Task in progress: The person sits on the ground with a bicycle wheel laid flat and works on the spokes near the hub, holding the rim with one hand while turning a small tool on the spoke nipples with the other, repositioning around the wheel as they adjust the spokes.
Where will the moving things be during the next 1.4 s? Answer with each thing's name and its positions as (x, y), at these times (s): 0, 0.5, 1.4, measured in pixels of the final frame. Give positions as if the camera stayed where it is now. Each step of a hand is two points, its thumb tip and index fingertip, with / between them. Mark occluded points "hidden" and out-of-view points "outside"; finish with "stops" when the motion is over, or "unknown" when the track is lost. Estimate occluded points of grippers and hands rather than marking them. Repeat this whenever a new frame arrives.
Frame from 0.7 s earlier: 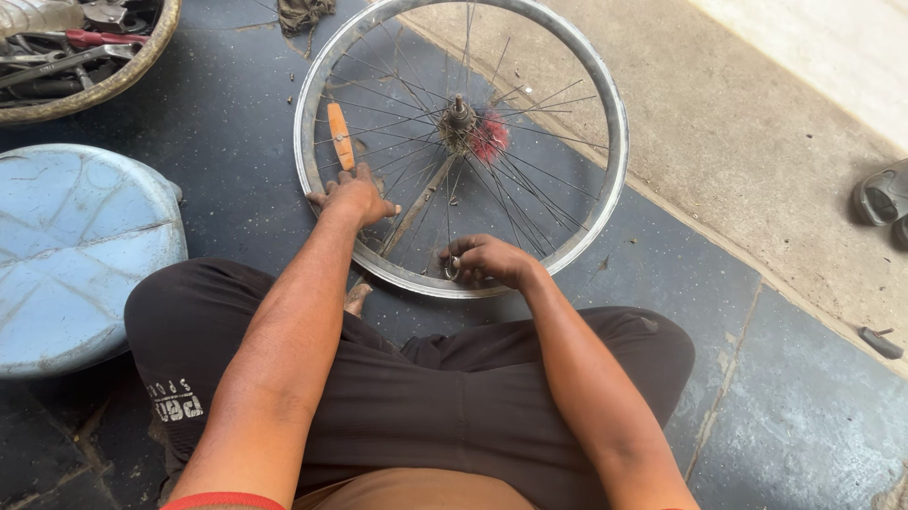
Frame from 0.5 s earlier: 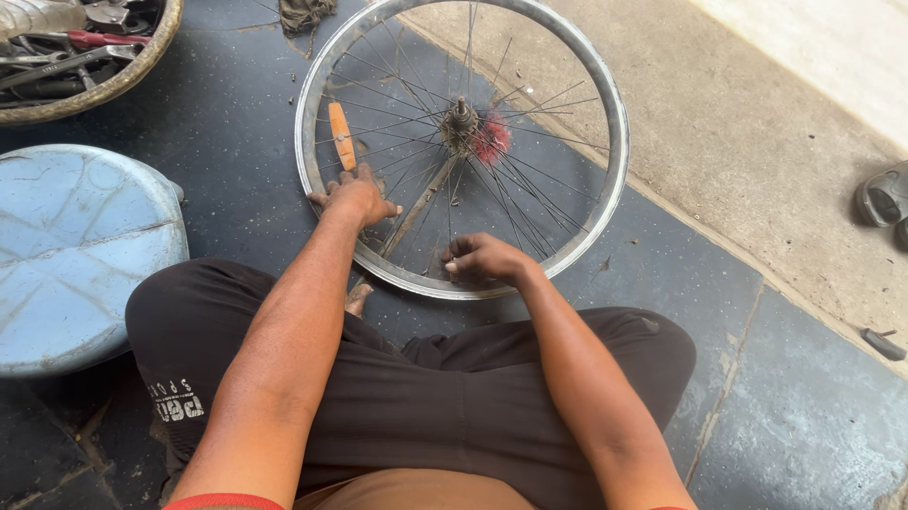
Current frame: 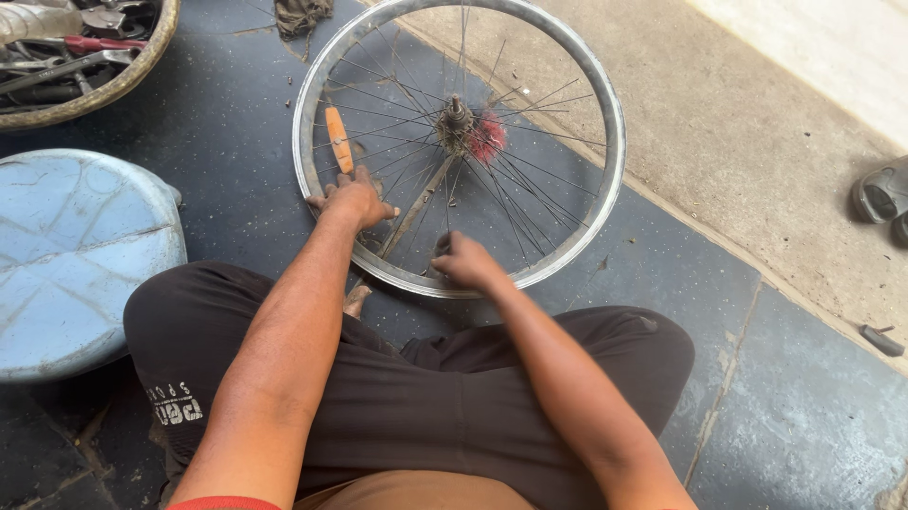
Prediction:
right hand: (441, 263)/(447, 245) (446, 267)/(440, 250) (461, 269)/(447, 257)

